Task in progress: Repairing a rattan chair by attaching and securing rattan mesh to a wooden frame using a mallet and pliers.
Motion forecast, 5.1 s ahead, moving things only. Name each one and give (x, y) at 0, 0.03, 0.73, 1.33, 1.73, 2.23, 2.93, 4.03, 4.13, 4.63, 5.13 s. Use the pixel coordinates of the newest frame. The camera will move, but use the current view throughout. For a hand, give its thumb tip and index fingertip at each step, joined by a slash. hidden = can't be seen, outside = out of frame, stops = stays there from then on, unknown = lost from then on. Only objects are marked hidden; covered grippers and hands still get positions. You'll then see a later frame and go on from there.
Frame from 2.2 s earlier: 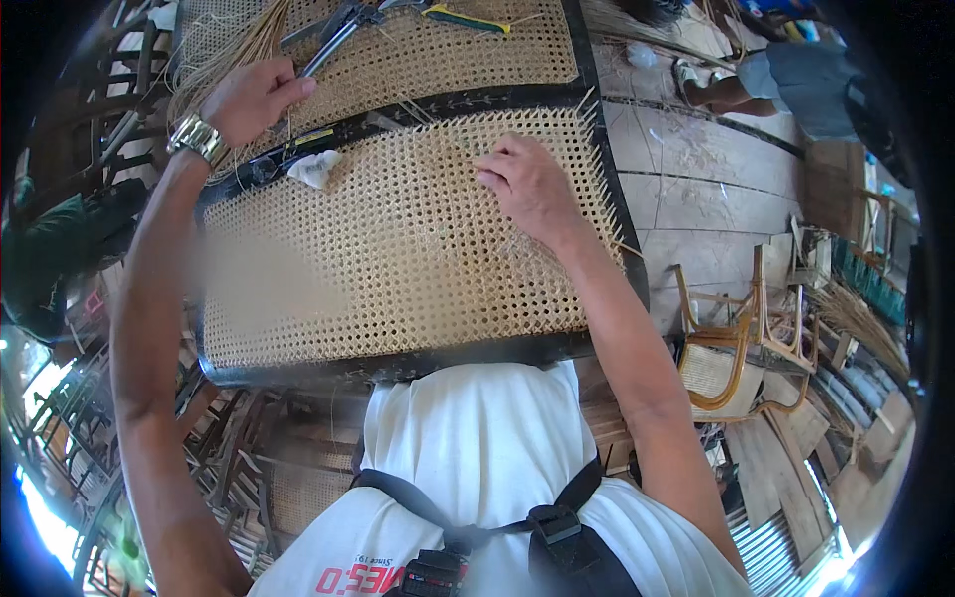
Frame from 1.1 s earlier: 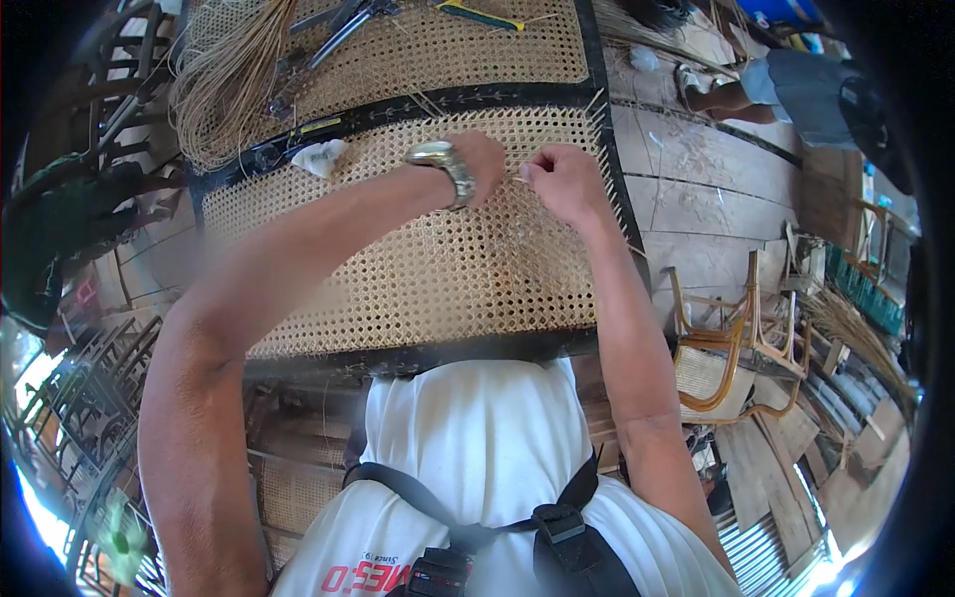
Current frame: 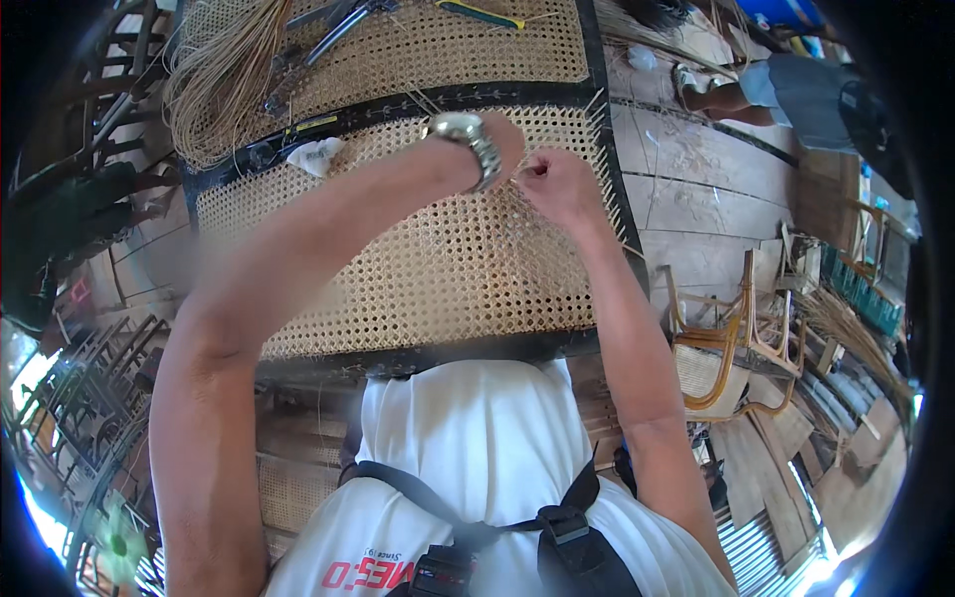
short thin rattan strand: (515, 182) (517, 181) (503, 169) (515, 177) (523, 182) (516, 181) hidden (519, 179) (517, 178) (507, 172) (499, 169)
left hand: (486, 166)/(477, 164) (488, 163)/(480, 161) (491, 169)/(476, 180) (517, 163)/(518, 154) (484, 177)/(477, 164) (484, 173)/(473, 164) (492, 177)/(488, 169) (484, 162)/(484, 149) (497, 164)/(500, 148) (490, 174)/(460, 174) (413, 107)/(390, 94)

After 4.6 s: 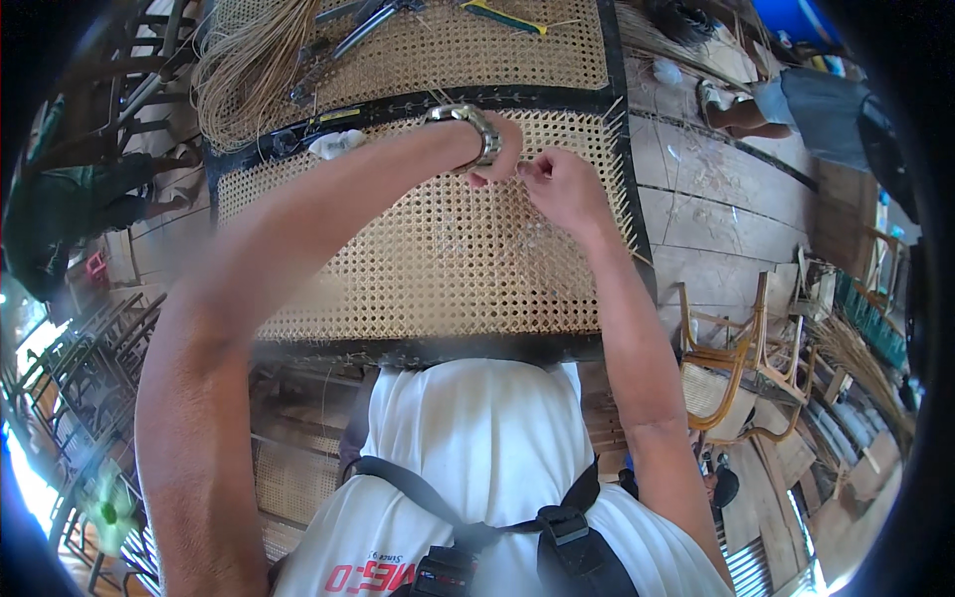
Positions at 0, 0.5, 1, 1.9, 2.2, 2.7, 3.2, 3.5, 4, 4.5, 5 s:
small metal blade tool: hidden hidden (512, 141) (492, 159) (497, 160) (504, 161) (496, 157) (491, 155) (482, 151) hidden hidden
left hand: (504, 176)/(474, 174) (432, 106)/(411, 92) (490, 148)/(473, 138) (482, 152)/(466, 150) (484, 160)/(475, 148) (491, 157)/(478, 157) (501, 159)/(475, 150) (342, 64)/(321, 66) (467, 144)/(455, 143) (475, 157)/(478, 150) (482, 157)/(474, 152)
right hand: (529, 174)/(539, 175) (532, 183)/(535, 181) (536, 187)/(536, 186) (540, 162)/(545, 170) (537, 161)/(548, 169) (526, 162)/(534, 168) (523, 170)/(530, 169) (516, 163)/(518, 155) (532, 147)/(539, 156) (528, 156)/(534, 163) (523, 166)/(527, 166)

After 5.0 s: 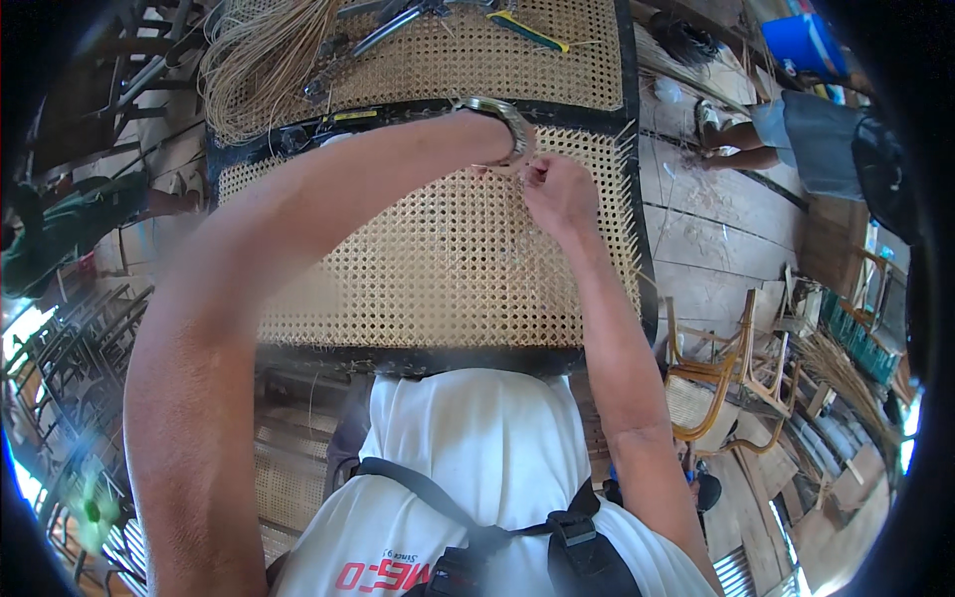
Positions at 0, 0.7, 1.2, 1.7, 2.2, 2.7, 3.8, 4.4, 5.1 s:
small metal blade tool: hidden (386, 86) (492, 144) (412, 90) (464, 136) hidden hidden (490, 137) (472, 105)
left hand: (489, 169)/(481, 163) (398, 95)/(368, 96) (509, 173)/(489, 160) (410, 101)/(394, 104) (460, 140)/(437, 139) (481, 152)/(478, 142) (500, 171)/(470, 158) (487, 151)/(475, 124) (478, 137)/(442, 122)
right hand: (530, 180)/(534, 180) (518, 178)/(523, 176) (527, 175)/(534, 180) (515, 175)/(522, 169) (522, 153)/(527, 157) (528, 159)/(534, 168) (512, 170)/(517, 170) (525, 173)/(534, 161) (494, 159)/(499, 142)

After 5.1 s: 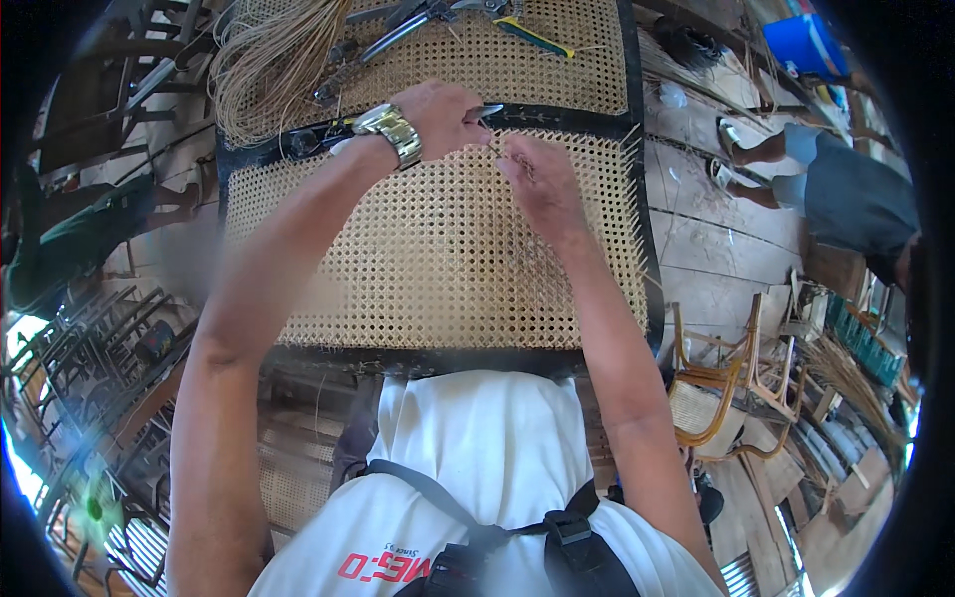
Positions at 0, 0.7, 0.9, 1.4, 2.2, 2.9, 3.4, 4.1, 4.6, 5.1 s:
small metal blade tool: (485, 110) (493, 158) (494, 155) (497, 146) (501, 132) (501, 97) (481, 287) (467, 287) hidden hidden
short thin rattan strand: (497, 149) (514, 161) (516, 161) (500, 160) hidden hidden hidden hidden hidden hidden
left hand: (490, 142)/(455, 126) (482, 146)/(465, 140) (487, 144)/(478, 137) (504, 154)/(476, 165) (499, 158)/(474, 144) (495, 129)/(468, 102) (493, 306)/(470, 274) (492, 304)/(453, 276) (307, 325)/(276, 312) (238, 288)/(219, 294)
right hand: (506, 164)/(511, 147) (520, 159)/(530, 165) (520, 159)/(531, 166) (511, 165)/(523, 162) (580, 275)/(601, 244) (589, 282)/(608, 263) (653, 247)/(658, 261) (644, 411)/(651, 421) (668, 355)/(685, 346) (645, 284)/(661, 272)

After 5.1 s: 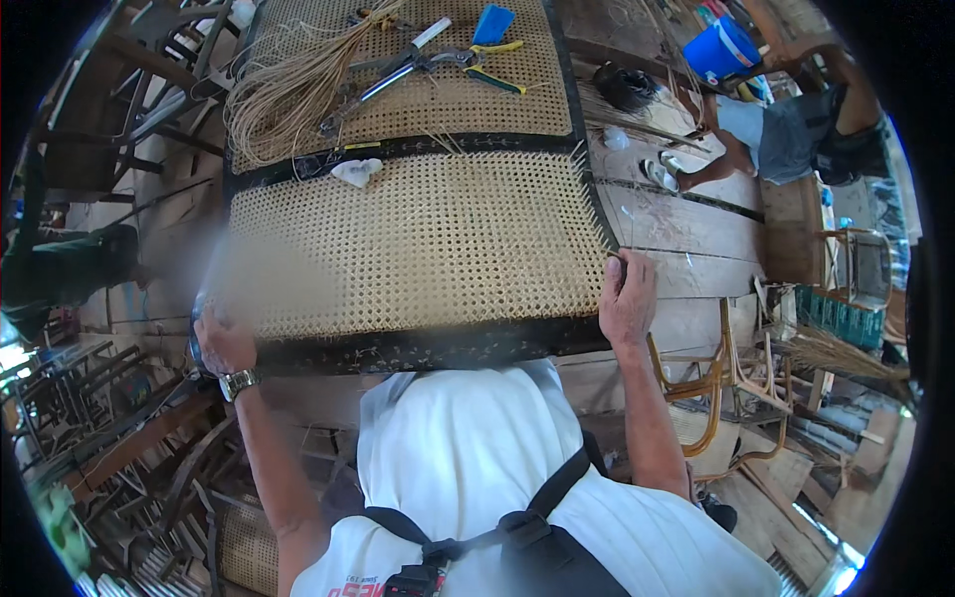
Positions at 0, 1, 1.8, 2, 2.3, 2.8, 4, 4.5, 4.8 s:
left hand: (234, 296)/(212, 305) (229, 300)/(218, 317) (221, 306)/(216, 324) (222, 303)/(217, 324) (223, 304)/(216, 323) (224, 300)/(215, 320) (220, 316)/(205, 321) (240, 274)/(231, 281) (394, 183)/(384, 197)
right hand: (613, 264)/(625, 254) (547, 282)/(559, 250) (570, 266)/(569, 239) (564, 237)/(554, 218) (548, 207)/(526, 196) (539, 215)/(522, 204) (456, 269)/(469, 223) (511, 174)/(529, 156) (458, 170)/(466, 167)

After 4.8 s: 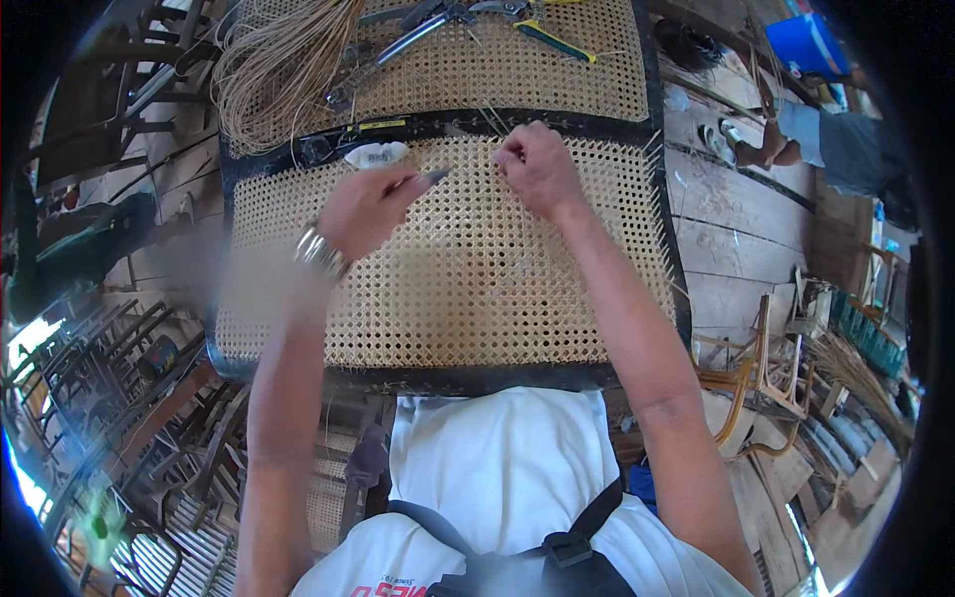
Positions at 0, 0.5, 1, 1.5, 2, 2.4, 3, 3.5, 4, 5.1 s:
small metal blade tool: (434, 178) (498, 152) (471, 139) (442, 128) (414, 117) (492, 145) hidden hidden hidden hidden
short thin rattan strand: hidden (526, 158) (530, 167) (522, 160) (514, 151) (509, 144) (516, 157) (509, 147) hidden (515, 142)
left hand: (419, 179)/(408, 191) (487, 148)/(471, 147) (498, 149)/(485, 146) (513, 155)/(480, 155) (413, 112)/(391, 120) (482, 140)/(471, 136) (491, 156)/(477, 152) (496, 154)/(476, 150) (452, 107)/(414, 115) (495, 131)/(492, 124)
right hand: (500, 152)/(511, 146) (534, 155)/(544, 157) (541, 162)/(550, 167) (532, 165)/(538, 165) (504, 158)/(509, 150) (515, 150)/(523, 153) (529, 155)/(533, 157) (523, 154)/(527, 153) (514, 167)/(517, 155) (524, 146)/(530, 151)

